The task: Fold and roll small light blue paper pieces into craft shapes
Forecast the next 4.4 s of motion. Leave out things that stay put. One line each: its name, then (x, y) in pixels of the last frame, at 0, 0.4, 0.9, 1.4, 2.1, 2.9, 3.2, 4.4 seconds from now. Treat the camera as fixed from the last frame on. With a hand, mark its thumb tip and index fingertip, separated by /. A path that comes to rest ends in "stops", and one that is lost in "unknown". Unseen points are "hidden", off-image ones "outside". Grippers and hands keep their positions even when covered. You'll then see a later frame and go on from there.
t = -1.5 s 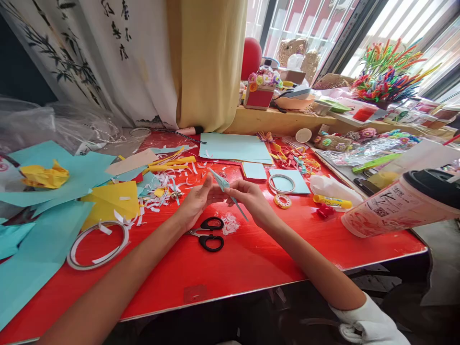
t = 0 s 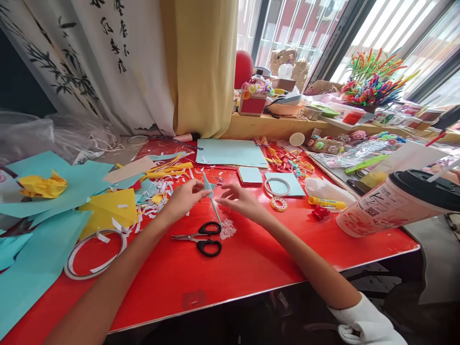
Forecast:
light blue paper spear: (210, 193) (220, 181) (213, 189) (211, 195) (209, 197) (212, 200) stops
left hand: (211, 191)/(206, 190) (206, 187)/(208, 187) (207, 183)/(209, 185) (204, 182)/(202, 185) (205, 182)/(204, 188) stops
right hand: (219, 201)/(220, 190) (227, 191)/(221, 183) (221, 195)/(216, 189) (218, 201)/(211, 194) (217, 207)/(206, 197) (217, 200)/(210, 200) (218, 200)/(210, 201) (217, 196)/(210, 208)

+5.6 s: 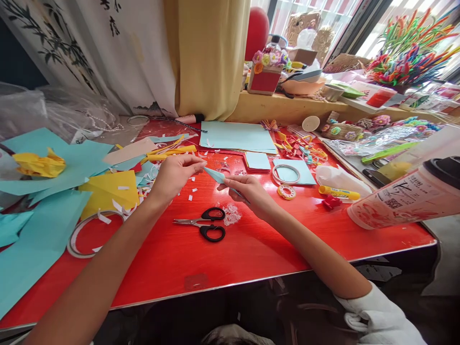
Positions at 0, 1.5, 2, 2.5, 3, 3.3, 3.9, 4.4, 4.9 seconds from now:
light blue paper spear: (219, 178) (220, 180) (221, 172) (222, 173) (220, 185) (221, 179) (210, 175) (212, 171) (210, 163)
left hand: (208, 164)/(207, 163) (221, 173)/(217, 175) (219, 164)/(218, 162) (220, 169)/(213, 151) (219, 167)/(215, 156) (217, 164)/(212, 157) (224, 174)/(217, 184) (229, 180)/(225, 187) (226, 176)/(225, 184)
right hand: (225, 179)/(221, 189) (225, 183)/(222, 182) (229, 179)/(223, 176) (228, 180)/(225, 182) (223, 185)/(223, 193) (223, 184)/(222, 192) (218, 198)/(217, 202) (219, 191)/(217, 201) (224, 187)/(216, 207)

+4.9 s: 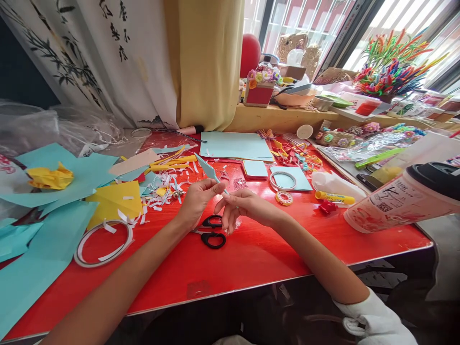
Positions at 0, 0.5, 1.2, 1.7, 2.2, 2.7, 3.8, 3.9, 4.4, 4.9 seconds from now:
light blue paper spear: (211, 173) (207, 172) (210, 169) (208, 171) (210, 171) (204, 168) (227, 167) (231, 167) (236, 167) (237, 163)
left hand: (225, 185)/(224, 192) (218, 177)/(225, 186) (223, 181)/(232, 183) (222, 182)/(230, 187) (221, 186)/(227, 187) (219, 183)/(222, 186) (232, 194)/(234, 199) (225, 195)/(227, 199) (176, 187)/(177, 184) (235, 194)/(232, 201)
right hand: (224, 195)/(217, 214) (224, 192)/(214, 207) (219, 196)/(219, 206) (218, 197)/(218, 207) (219, 198)/(217, 209) (218, 199)/(222, 206) (228, 185)/(229, 193) (232, 182)/(233, 191) (233, 178)/(232, 185) (233, 179)/(234, 186)

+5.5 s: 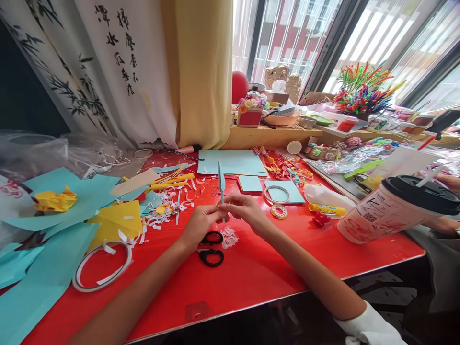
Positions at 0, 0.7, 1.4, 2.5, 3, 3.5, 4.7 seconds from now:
light blue paper spear: (222, 184) (220, 192) (228, 182) hidden (218, 206) (218, 206) (218, 191)
small gold bells: hidden hidden hidden (236, 206) (306, 234) (381, 264) (275, 225)
left hand: (227, 210)/(230, 219) (227, 212)/(232, 216) (230, 206)/(233, 214) (231, 208)/(230, 208) (194, 190)/(195, 190) (177, 203)/(177, 209) (216, 213)/(216, 203)
right hand: (223, 204)/(222, 208) (223, 209)/(221, 211) (226, 199)/(228, 207) (236, 216)/(229, 212) unknown

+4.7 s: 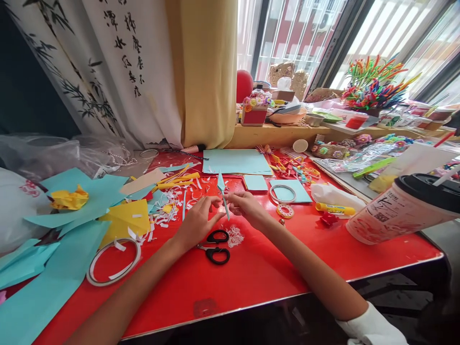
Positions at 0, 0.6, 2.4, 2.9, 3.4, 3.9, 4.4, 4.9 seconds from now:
light blue paper spear: (223, 191) (222, 190) (215, 192) (213, 196) (208, 214) (218, 211) stops
right hand: (227, 196)/(227, 204) (222, 200)/(223, 204) (218, 210)/(220, 209) (218, 212)/(219, 210) (219, 226)/(212, 216) (233, 219)/(230, 219) stops

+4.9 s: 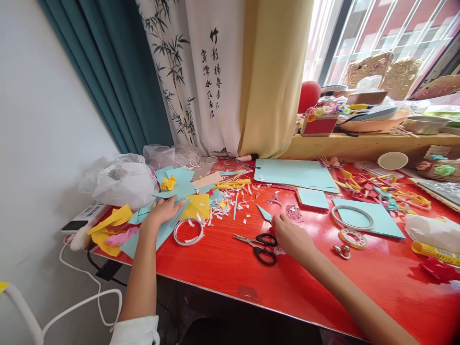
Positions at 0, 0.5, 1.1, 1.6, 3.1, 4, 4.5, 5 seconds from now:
light blue paper spear: (266, 216) (266, 214) (266, 212) (265, 213) (276, 193) (289, 194) (296, 205) (289, 218)
flat yellow paper piece: (197, 206) (197, 206) (197, 206) (193, 183) stops
notched light blue paper sheet: (182, 183) (181, 181) (180, 179) (178, 175) stops
right hand: (279, 228)/(277, 229) (276, 227)/(276, 227) (271, 226)/(273, 226) (270, 224)/(274, 223) (275, 211)/(275, 214) (277, 205)/(280, 211) (278, 205)/(275, 209) (271, 212)/(269, 213)

